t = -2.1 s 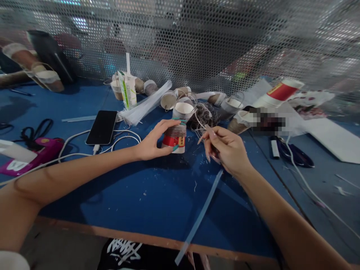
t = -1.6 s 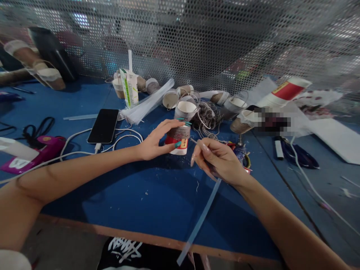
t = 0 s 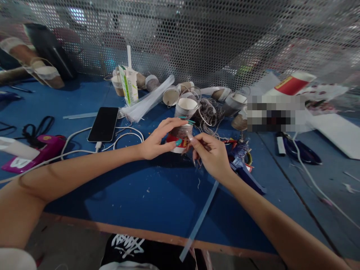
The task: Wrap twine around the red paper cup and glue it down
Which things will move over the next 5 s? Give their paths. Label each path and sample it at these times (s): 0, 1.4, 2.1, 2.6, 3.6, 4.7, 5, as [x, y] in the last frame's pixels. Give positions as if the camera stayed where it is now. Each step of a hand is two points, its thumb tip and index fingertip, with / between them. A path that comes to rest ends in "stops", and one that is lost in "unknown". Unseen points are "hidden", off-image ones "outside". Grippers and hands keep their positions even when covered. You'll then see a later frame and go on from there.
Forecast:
strand of gray-brown twine: [192, 139] [192, 138] [192, 137] [200, 133] [204, 144] [201, 157] [200, 157]
left hand: [177, 144]/[189, 124] [176, 144]/[190, 125] [174, 142]/[189, 125] [181, 155]/[179, 114] [183, 161]/[180, 130] stops
right hand: [188, 135]/[190, 148] [189, 135]/[191, 146] [190, 137]/[192, 147] [206, 131]/[201, 135] [221, 148]/[209, 160] [230, 137]/[225, 151] [220, 145]/[207, 157]

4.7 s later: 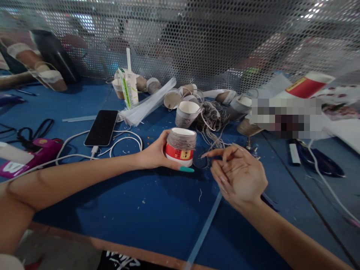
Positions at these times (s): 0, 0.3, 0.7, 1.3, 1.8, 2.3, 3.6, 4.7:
left hand: [183, 169]/[180, 135] [183, 169]/[180, 136] [184, 168]/[179, 136] [183, 168]/[179, 137] [180, 169]/[182, 138] [180, 172]/[184, 133] [183, 163]/[180, 136] [184, 159]/[186, 144]
right hand: [235, 145]/[229, 160] [223, 154]/[208, 167] [237, 145]/[227, 160] [233, 161]/[214, 178] [226, 165]/[212, 182] [234, 161]/[215, 175] unknown

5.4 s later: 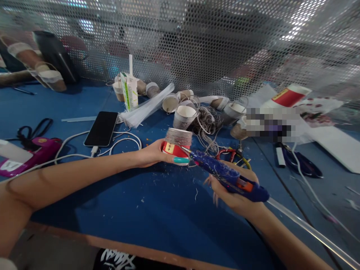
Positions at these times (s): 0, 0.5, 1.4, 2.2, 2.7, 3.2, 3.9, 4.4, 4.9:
blue hot glue gun with long glue stick: [229, 175] [229, 176] [233, 176] [234, 173] [228, 164] [231, 162] [235, 166] stops
strand of gray-brown twine: [193, 166] [193, 166] [194, 165] [194, 160] [195, 159] [195, 161] [196, 160] [196, 159] [199, 154]
left hand: [182, 163]/[186, 150] [182, 164]/[186, 150] [181, 164]/[186, 150] [175, 160]/[183, 144] [177, 158]/[181, 141] [179, 156]/[180, 139] [180, 166]/[187, 149] [174, 159]/[186, 149] [174, 158]/[185, 145]
right hand: [212, 173]/[216, 185] [211, 174]/[219, 185] [214, 174]/[224, 185] [217, 172]/[228, 185] [218, 166]/[227, 175] [227, 170]/[245, 166] [201, 181]/[199, 185] [224, 163]/[213, 179] [235, 158]/[222, 173]

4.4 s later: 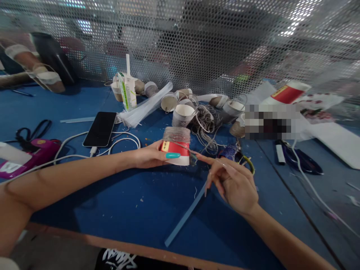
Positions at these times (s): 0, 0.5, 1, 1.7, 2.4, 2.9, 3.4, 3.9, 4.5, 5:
red paper cup wrapped with twine: [176, 146] [177, 143] [178, 143] [177, 138] [176, 137] [180, 148] [181, 151] [180, 153] stops
strand of gray-brown twine: [194, 157] [198, 153] [197, 157] [189, 168] [197, 163] [196, 172] [200, 170] stops
left hand: [172, 158]/[185, 148] [173, 157]/[184, 144] [170, 156]/[184, 144] [170, 152]/[178, 139] [168, 145]/[178, 141] [173, 163]/[188, 151] [173, 166]/[190, 149] [175, 172]/[184, 146] [177, 174]/[180, 145] [176, 174]/[183, 145]
right hand: [223, 161]/[211, 177] [234, 156]/[221, 171] [197, 171]/[202, 149] [205, 181]/[197, 176] [272, 147]/[279, 156] [238, 162]/[215, 178] [233, 152]/[221, 167] [226, 165]/[208, 176] [222, 171]/[205, 183] [221, 172]/[204, 186]

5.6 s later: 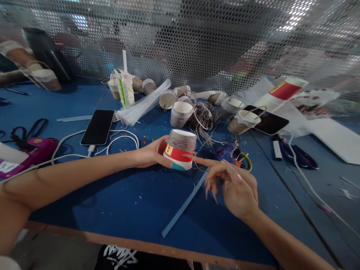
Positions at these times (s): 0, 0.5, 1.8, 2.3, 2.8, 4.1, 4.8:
red paper cup wrapped with twine: [180, 149] [176, 152] [174, 140] [176, 142] stops
blue hot glue gun with long glue stick: [228, 156] [228, 156] [228, 156] [230, 158] hidden [224, 167] [229, 167]
strand of gray-brown twine: [198, 167] [196, 167] [195, 152] [195, 157] [193, 156] stops
left hand: [176, 168]/[185, 143] [175, 171]/[188, 151] [168, 152]/[180, 138] [172, 156]/[185, 140] [172, 154]/[182, 140] [178, 155]/[184, 142] [174, 155]/[183, 142]
right hand: [225, 162]/[209, 182] [226, 164]/[209, 181] [250, 138]/[263, 142] [228, 165]/[230, 159] unknown

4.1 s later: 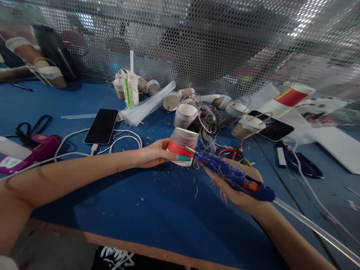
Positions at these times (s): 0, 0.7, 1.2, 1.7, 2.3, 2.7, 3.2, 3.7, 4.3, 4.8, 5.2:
red paper cup wrapped with twine: [182, 146] [181, 145] [179, 144] [178, 144] [180, 144] [181, 146] [183, 150] [183, 152] stops
blue hot glue gun with long glue stick: [235, 175] [238, 174] [241, 173] [242, 165] [231, 165] stops
strand of gray-brown twine: [196, 164] [196, 162] [196, 162] [197, 160] [199, 155] [201, 154] [203, 152] stops
left hand: [182, 159]/[188, 145] [178, 158]/[188, 145] [173, 154]/[187, 145] [173, 153]/[185, 144] [179, 153]/[186, 144] [176, 153]/[191, 150] [174, 156]/[192, 154] [177, 161]/[192, 154] [183, 168]/[189, 151] stops
right hand: [209, 170]/[211, 177] [209, 167]/[211, 178] [213, 168]/[211, 177] [219, 164]/[227, 171] [233, 159]/[241, 146] [221, 177]/[209, 180] [229, 174]/[213, 182] [232, 160]/[222, 175] [212, 177]/[199, 179] [204, 183]/[193, 181] [207, 184]/[193, 182]

